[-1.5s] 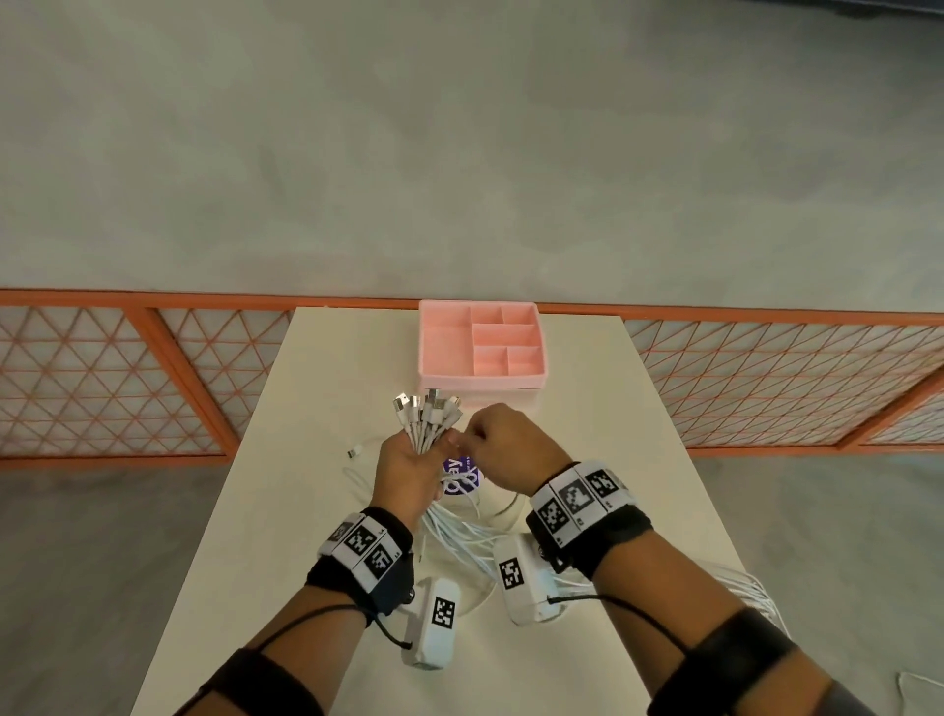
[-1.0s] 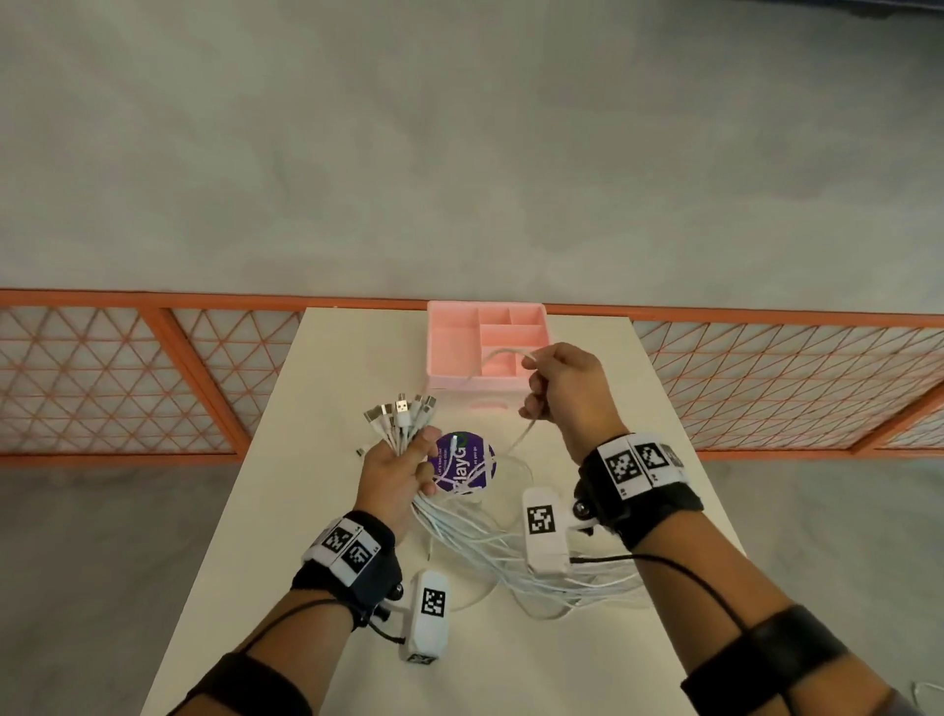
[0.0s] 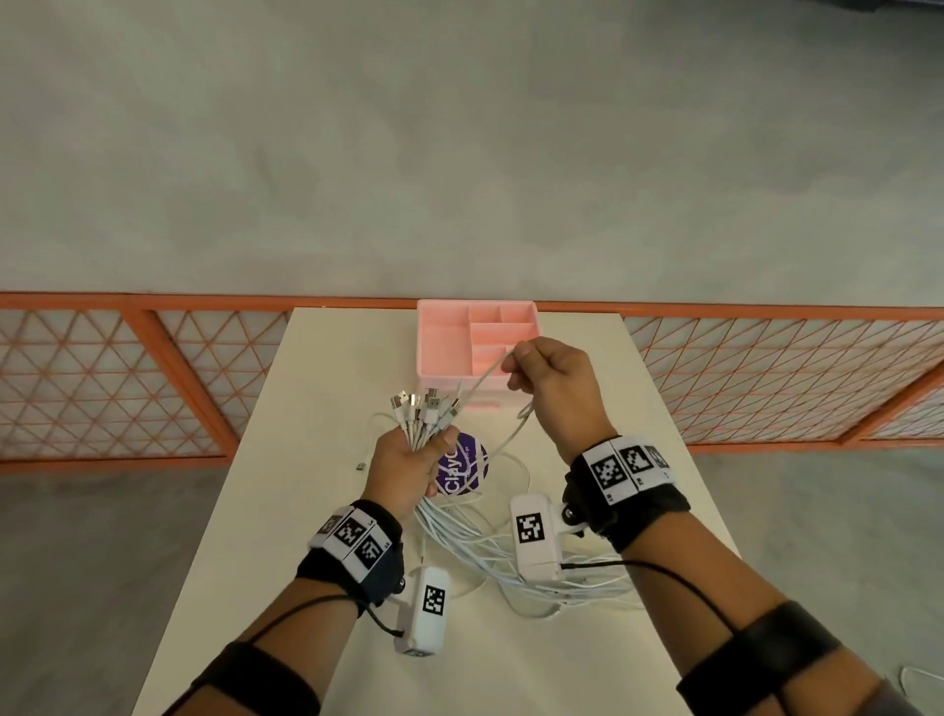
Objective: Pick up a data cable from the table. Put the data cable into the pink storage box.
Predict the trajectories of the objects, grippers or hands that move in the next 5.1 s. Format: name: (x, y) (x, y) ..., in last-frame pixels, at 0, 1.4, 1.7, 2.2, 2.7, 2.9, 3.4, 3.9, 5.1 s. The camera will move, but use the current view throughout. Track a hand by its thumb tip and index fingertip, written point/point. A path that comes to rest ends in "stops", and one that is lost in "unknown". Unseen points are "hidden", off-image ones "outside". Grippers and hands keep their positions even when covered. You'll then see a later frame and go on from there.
bundle of white data cables: (435, 520) (425, 529) (425, 538) (441, 528) (418, 548) (419, 546) (438, 524) (433, 525) (509, 453)
white data cable: (504, 357) (560, 333) (634, 304) (498, 415) (479, 350) (588, 249) (578, 312) (511, 356) hidden
left hand: (451, 431)/(451, 441) (437, 440)/(432, 446) (429, 446)/(419, 458) (464, 445)/(464, 440) (435, 461)/(431, 466) (429, 460)/(423, 465) (459, 441)/(457, 440) (455, 439)/(456, 435) (487, 321)/(494, 353)
right hand: (524, 347)/(507, 373) (571, 327)/(569, 363) (676, 308)/(644, 317) (493, 433)/(503, 369) (485, 343)/(480, 369) (626, 226)/(593, 251) (564, 334)/(547, 318) (511, 370)/(502, 389) (521, 408)/(511, 459)

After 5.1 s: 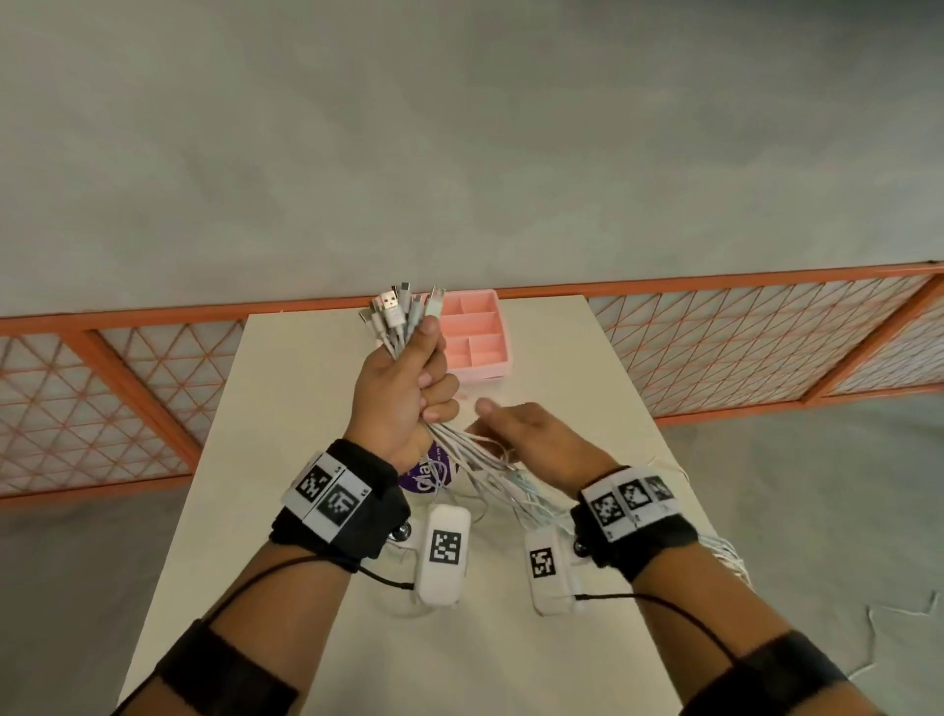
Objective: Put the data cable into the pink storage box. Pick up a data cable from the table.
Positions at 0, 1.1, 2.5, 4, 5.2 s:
bundle of white data cables: (465, 449) (434, 463) (405, 538) (379, 503) (377, 569)
white data cable: hidden hidden hidden (447, 491) (426, 468)
left hand: (430, 316)/(439, 349) (332, 351)/(346, 372) (410, 445)/(411, 467) (356, 448)/(362, 452) (353, 476)/(329, 501)
right hand: (476, 402)/(471, 454) (503, 510)/(517, 524) (368, 390)/(355, 384) (372, 521)/(393, 536) (417, 447)/(424, 455)

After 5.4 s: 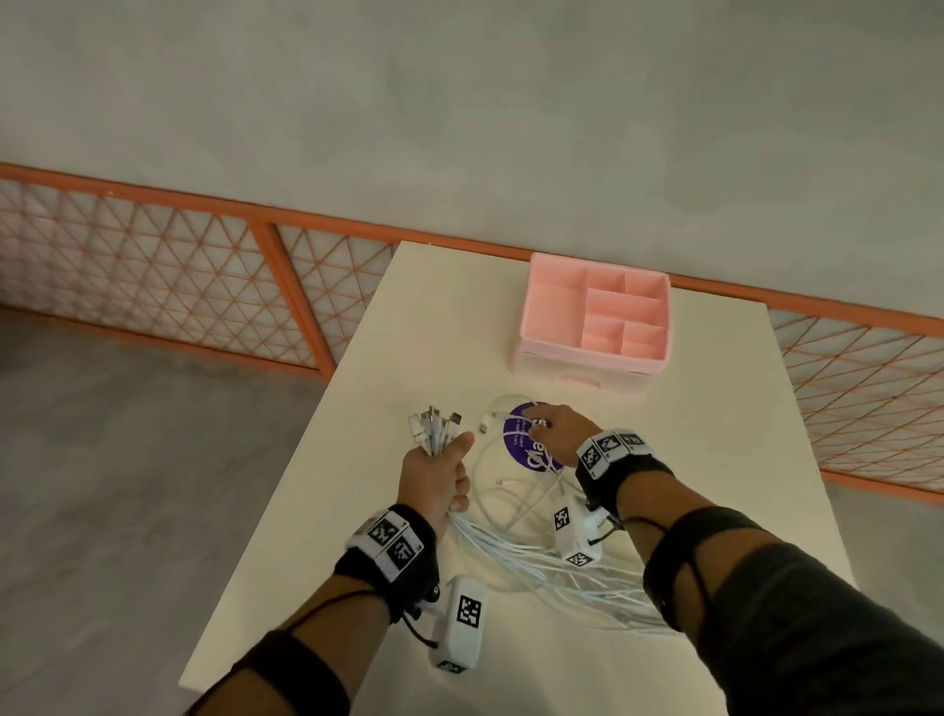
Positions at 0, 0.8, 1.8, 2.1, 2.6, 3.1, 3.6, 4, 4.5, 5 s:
bundle of white data cables: (479, 540) (504, 475) (516, 506) (544, 497) (533, 511) (519, 516) (516, 523) (513, 511) (517, 520) (508, 519)
white data cable: (540, 450) (506, 444) (663, 495) (621, 427) (614, 395) (643, 411) (616, 372) (695, 334) (588, 426) (780, 443)
left hand: (472, 438)/(451, 459) (459, 385)/(482, 403) (494, 388)/(480, 412) (538, 377)/(540, 387) (576, 424)/(564, 419) (545, 430)/(539, 415) (544, 445)/(540, 430) (536, 424)/(524, 419) (552, 442)/(546, 427) (514, 425)/(510, 432)
right hand: (532, 428)/(527, 415) (507, 452)/(512, 453) (673, 474)/(668, 479) (629, 404)/(609, 419) (625, 387)/(622, 368) (680, 445)/(660, 403) (628, 362)/(610, 381) (718, 356)/(697, 348) (585, 409)/(578, 426) (827, 332)/(810, 316)

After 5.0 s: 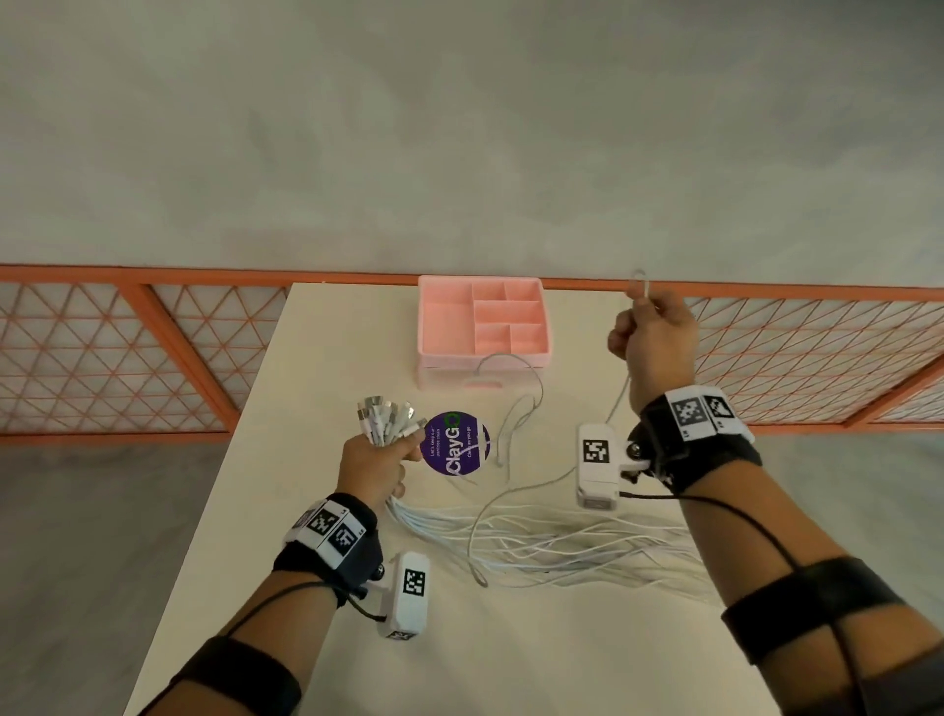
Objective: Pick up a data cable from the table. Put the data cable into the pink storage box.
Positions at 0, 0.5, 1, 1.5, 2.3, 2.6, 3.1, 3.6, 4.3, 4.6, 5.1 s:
bundle of white data cables: (428, 523) (436, 508) (461, 461) (484, 428) (518, 501) (507, 533) (472, 522) (462, 532) (444, 478) (424, 498) (435, 535)
white data cable: (619, 396) (674, 405) (677, 431) hidden hidden hidden hidden hidden hidden hidden hidden
white data cable: (519, 406) (519, 406) (519, 406) (519, 406) (519, 406) (519, 406) (519, 406) (519, 406) (519, 406) (519, 406) (465, 392)
left hand: (419, 434)/(417, 441) (401, 398)/(409, 419) (448, 343)/(458, 372) (369, 291)/(392, 320) (407, 361)/(418, 392) (446, 367)/(446, 401) (477, 430)/(487, 440) (476, 459)/(486, 469) (444, 418)/(440, 439) (423, 428)/(413, 449) (416, 449)/(400, 461)
right hand: (641, 303)/(627, 292) (712, 424)/(701, 418) (434, 493)/(449, 492) (577, 493)/(591, 503) (765, 561)/(766, 570) (698, 597)/(713, 569) (439, 417)/(444, 359) (452, 412)/(454, 406) (428, 498)/(449, 522) (421, 512)/(445, 513) (469, 401)/(478, 419)

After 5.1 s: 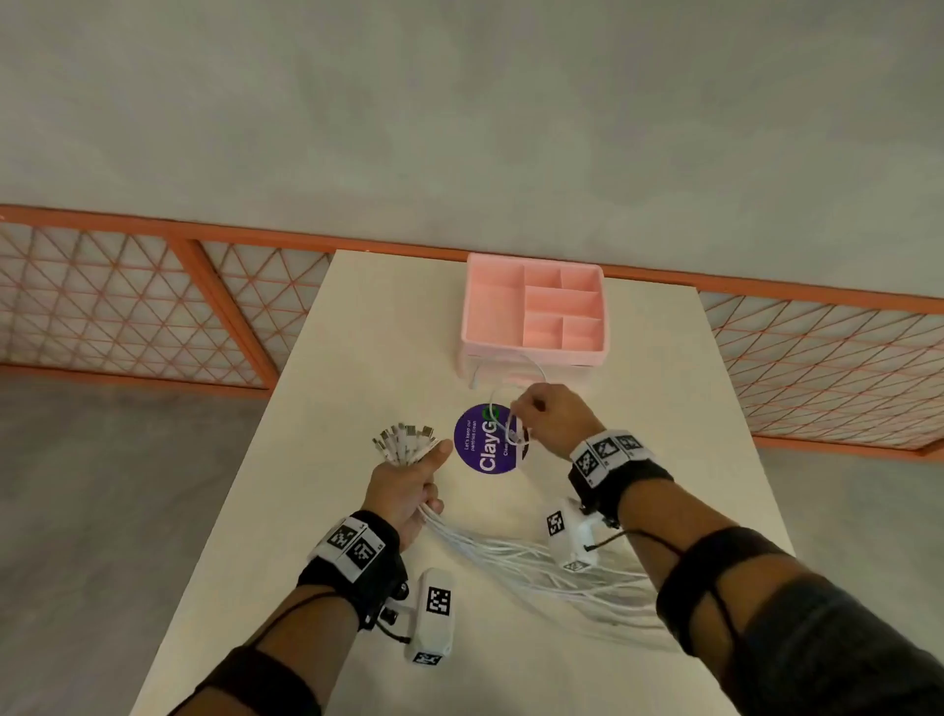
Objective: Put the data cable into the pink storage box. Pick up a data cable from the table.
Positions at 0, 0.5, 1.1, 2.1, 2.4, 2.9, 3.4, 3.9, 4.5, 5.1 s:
bundle of white data cables: (465, 543) (462, 526) (462, 516) (482, 510) (492, 527) (516, 540) (508, 525) (514, 527) (513, 556) (502, 572)
white data cable: (516, 402) (504, 381) (479, 395) (537, 431) (612, 502) (636, 429) (619, 481) (657, 429) (593, 428) (701, 435)
left hand: (451, 448)/(433, 458) (419, 458)/(410, 463) (426, 443)/(428, 450) (454, 424)/(464, 436) (438, 404)/(436, 420) (507, 415)/(498, 431) (490, 401)/(484, 407) (502, 406)/(503, 398) (561, 460)/(549, 451) (515, 478)/(513, 466)
right hand: (513, 400)/(520, 420) (519, 365)/(524, 356) (470, 363)/(495, 378) (494, 483)/(507, 505) (617, 490)/(625, 510) (651, 420)/(634, 410) (572, 456)/(552, 447) (660, 416)/(651, 366) (599, 400)/(604, 378) (811, 421)/(861, 401)

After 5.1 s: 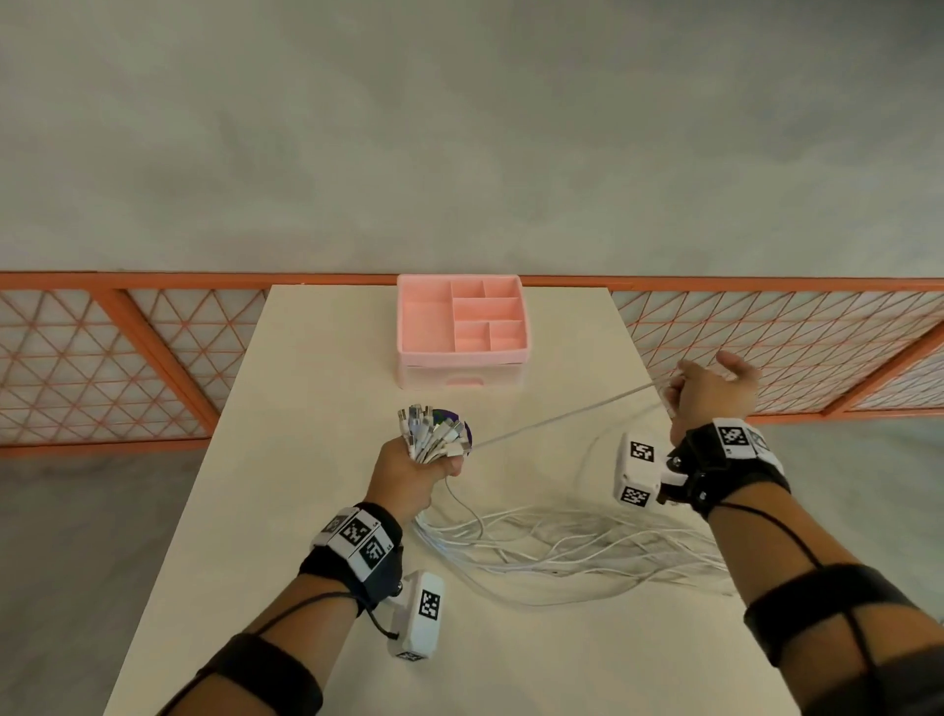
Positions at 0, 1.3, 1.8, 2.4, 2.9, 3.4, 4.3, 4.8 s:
bundle of white data cables: (450, 549) (458, 427) (521, 487) (482, 542) (458, 524) (443, 491) (488, 492) (501, 445)
left hand: (454, 464)/(451, 453) (392, 304)/(394, 318) (444, 394)/(437, 417) (468, 438)/(455, 455) (464, 466)/(469, 474) (439, 419)/(432, 433) (504, 527)/(485, 531) (514, 472)/(505, 507)
right hand: (686, 376)/(720, 355) (500, 467)/(511, 471) (719, 450)/(735, 475) (515, 470)/(523, 429) (435, 423)/(413, 417) (430, 517)/(458, 530) (494, 518)/(507, 519) (518, 451)/(534, 462)

